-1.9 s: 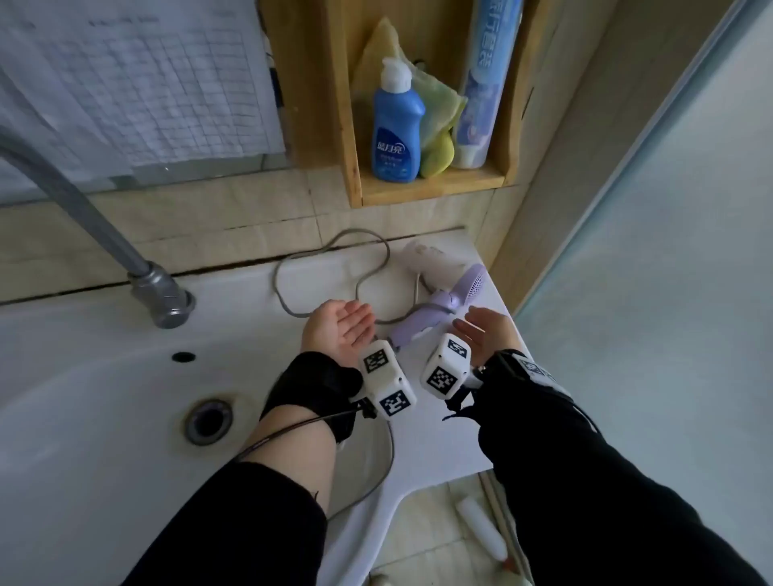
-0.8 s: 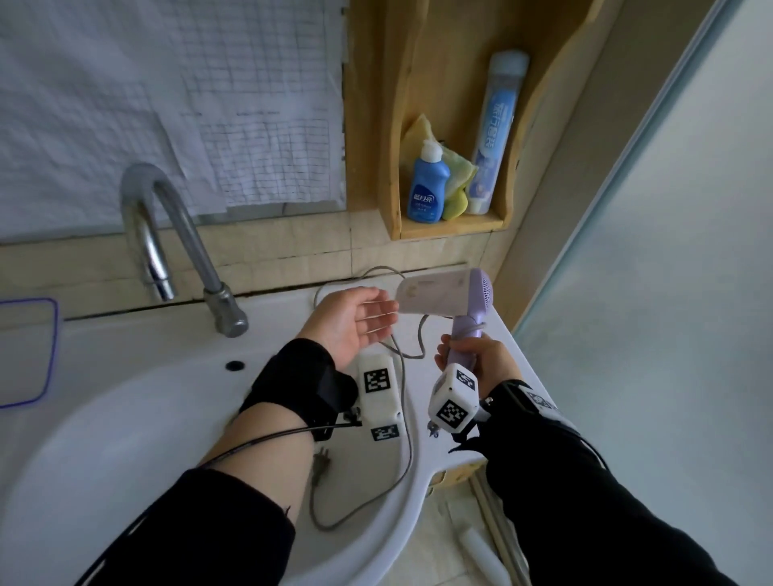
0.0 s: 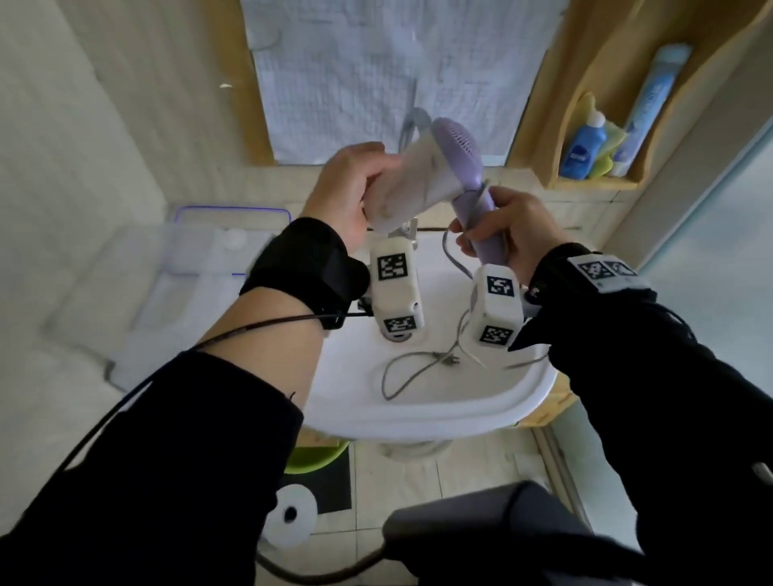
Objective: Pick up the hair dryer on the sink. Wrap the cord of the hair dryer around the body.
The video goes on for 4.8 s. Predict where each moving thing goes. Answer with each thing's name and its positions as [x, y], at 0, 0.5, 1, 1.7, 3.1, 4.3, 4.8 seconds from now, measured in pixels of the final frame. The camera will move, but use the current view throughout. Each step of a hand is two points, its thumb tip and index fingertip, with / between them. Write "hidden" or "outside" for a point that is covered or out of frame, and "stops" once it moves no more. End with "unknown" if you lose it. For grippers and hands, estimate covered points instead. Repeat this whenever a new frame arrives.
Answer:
purple and white corded hair dryer: [444, 184] [309, 268] [271, 277] [265, 282] [273, 264] [277, 303] [299, 276]
left hand: [401, 168]/[391, 164] [311, 283]/[298, 250] [255, 290]/[264, 259] [270, 285]/[245, 267] [270, 269]/[274, 258] [245, 319]/[274, 301] [295, 283]/[298, 267]
right hand: [470, 241]/[459, 210] [346, 282]/[334, 273] [343, 267]/[315, 250] [331, 317]/[323, 320] [344, 341]/[349, 350] [383, 282]/[376, 294] [343, 322]/[331, 324]

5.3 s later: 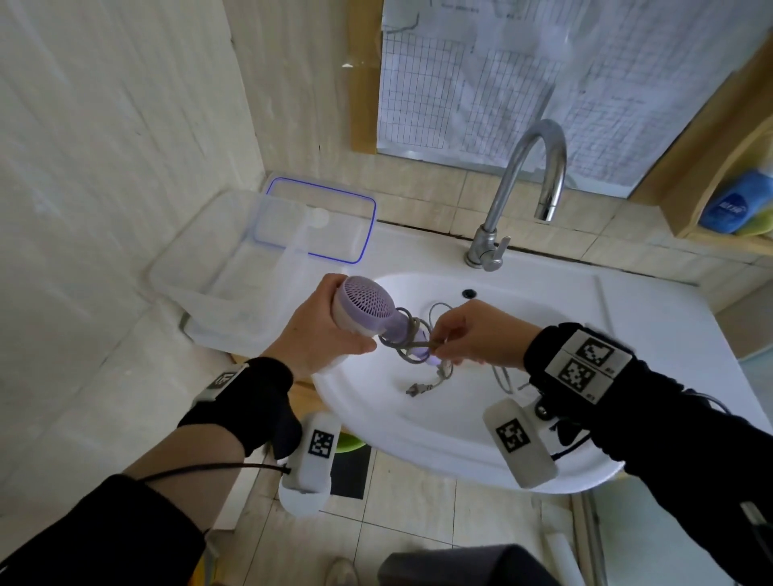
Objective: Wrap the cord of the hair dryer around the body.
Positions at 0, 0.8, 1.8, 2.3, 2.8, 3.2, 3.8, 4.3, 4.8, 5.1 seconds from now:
purple and white corded hair dryer: [377, 321] [352, 307] [370, 311] [349, 325] [373, 271] [360, 288] [355, 329] [369, 345] [361, 340] [377, 307]
left hand: [377, 344]/[358, 286] [326, 319]/[350, 289] [370, 329]/[346, 282] [326, 348]/[345, 298] [362, 286]/[366, 267] [364, 305]/[330, 262] [337, 342]/[344, 291] [348, 358]/[368, 314] [312, 350]/[355, 319] [340, 323]/[374, 300]
right hand: [435, 351]/[430, 353] [457, 299]/[477, 325] [435, 330]/[434, 332] [461, 315]/[468, 315] [410, 326]/[402, 331] [427, 345]/[424, 353] [454, 338]/[463, 326] [428, 332]/[426, 320] [436, 327]/[433, 334] [432, 339]/[427, 361]

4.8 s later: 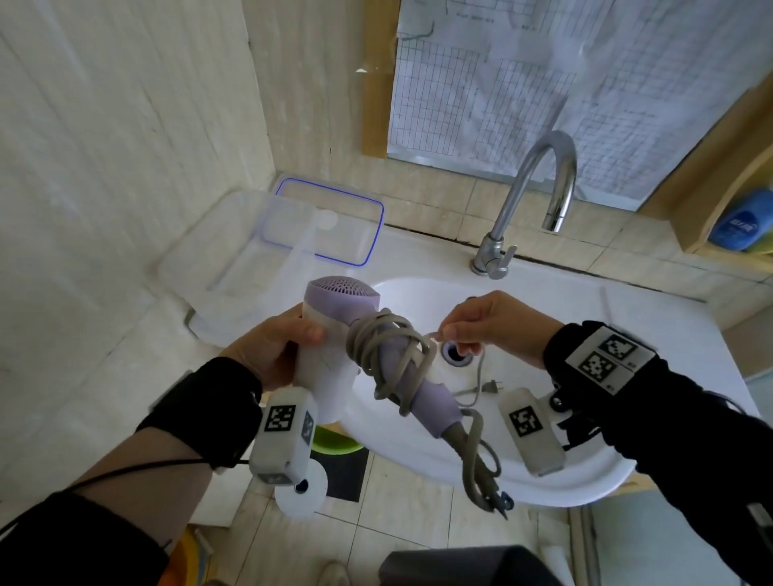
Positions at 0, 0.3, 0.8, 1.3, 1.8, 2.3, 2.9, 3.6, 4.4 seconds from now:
purple and white corded hair dryer: [365, 344] [382, 312] [365, 305] [391, 341] [378, 354] [381, 285] [373, 308] [382, 363] [386, 305]
left hand: [316, 352]/[359, 323] [344, 326]/[379, 304] [361, 318]/[355, 281] [384, 360]/[373, 305] [347, 370]/[379, 328] [357, 302]/[371, 276] [373, 323]/[349, 277] [359, 386]/[378, 326] [366, 316]/[379, 285]
right hand: [440, 334]/[436, 341] [435, 345]/[430, 367] [422, 374]/[412, 380] [440, 337]/[442, 342] [464, 324]/[475, 335] [444, 370]/[435, 374] [444, 369]/[424, 374] [445, 317]/[453, 316] [421, 357]/[418, 367]

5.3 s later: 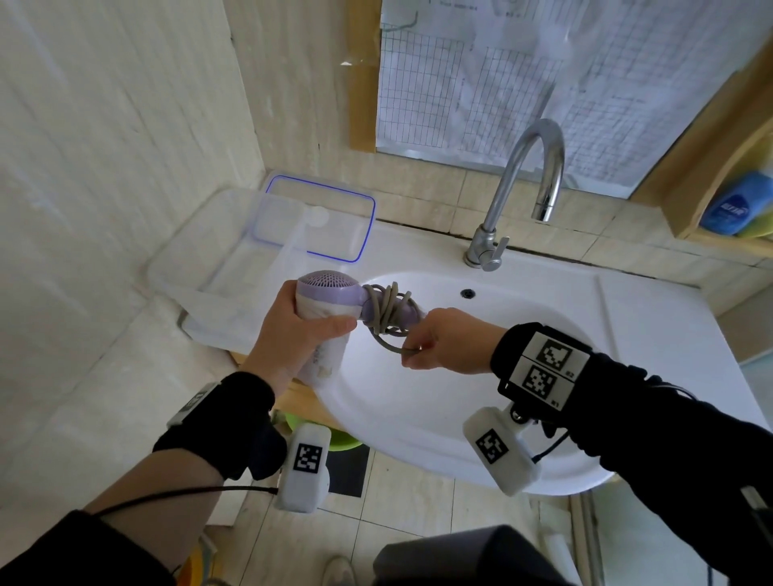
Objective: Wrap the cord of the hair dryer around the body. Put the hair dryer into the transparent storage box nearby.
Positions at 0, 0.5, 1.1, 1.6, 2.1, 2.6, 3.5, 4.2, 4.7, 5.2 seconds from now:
purple and white corded hair dryer: [353, 308] [356, 328] [316, 314] [272, 227] [211, 246] [225, 279] [236, 302] [239, 298] stops
left hand: [356, 321]/[330, 287] [354, 342]/[334, 300] [293, 322]/[292, 291] [249, 221]/[249, 205] [198, 225]/[180, 239] [203, 239]/[187, 239] [168, 262]/[166, 253] [250, 172]/[247, 174] unknown
right hand: [406, 358]/[402, 361] [402, 343]/[398, 342] [367, 316]/[361, 298] [311, 212]/[303, 186] [234, 208]/[221, 197] [237, 240]/[225, 232] [241, 240]/[219, 230] [367, 186]/[362, 191] [367, 218]/[369, 226] [368, 218]/[366, 212]

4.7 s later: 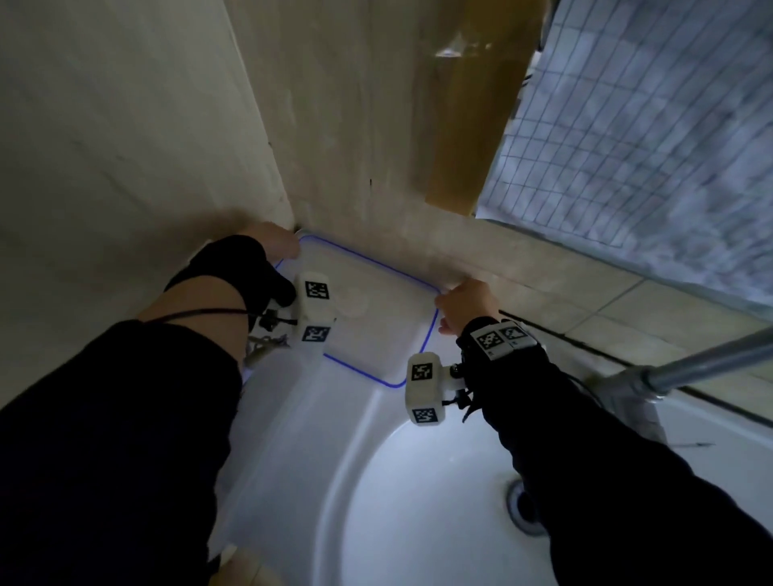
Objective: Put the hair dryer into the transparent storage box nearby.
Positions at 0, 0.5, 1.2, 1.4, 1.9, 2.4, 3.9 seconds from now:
clear lid with blue rim: [356, 308] [361, 302] [370, 238] [362, 225] [304, 263] [200, 377] [220, 378]
right hand: [434, 298]/[434, 304] [435, 299]/[433, 290] [473, 263]/[465, 240] [480, 241]/[489, 241] [455, 282]/[432, 237] [328, 287]/[310, 248] [327, 297]/[318, 278]

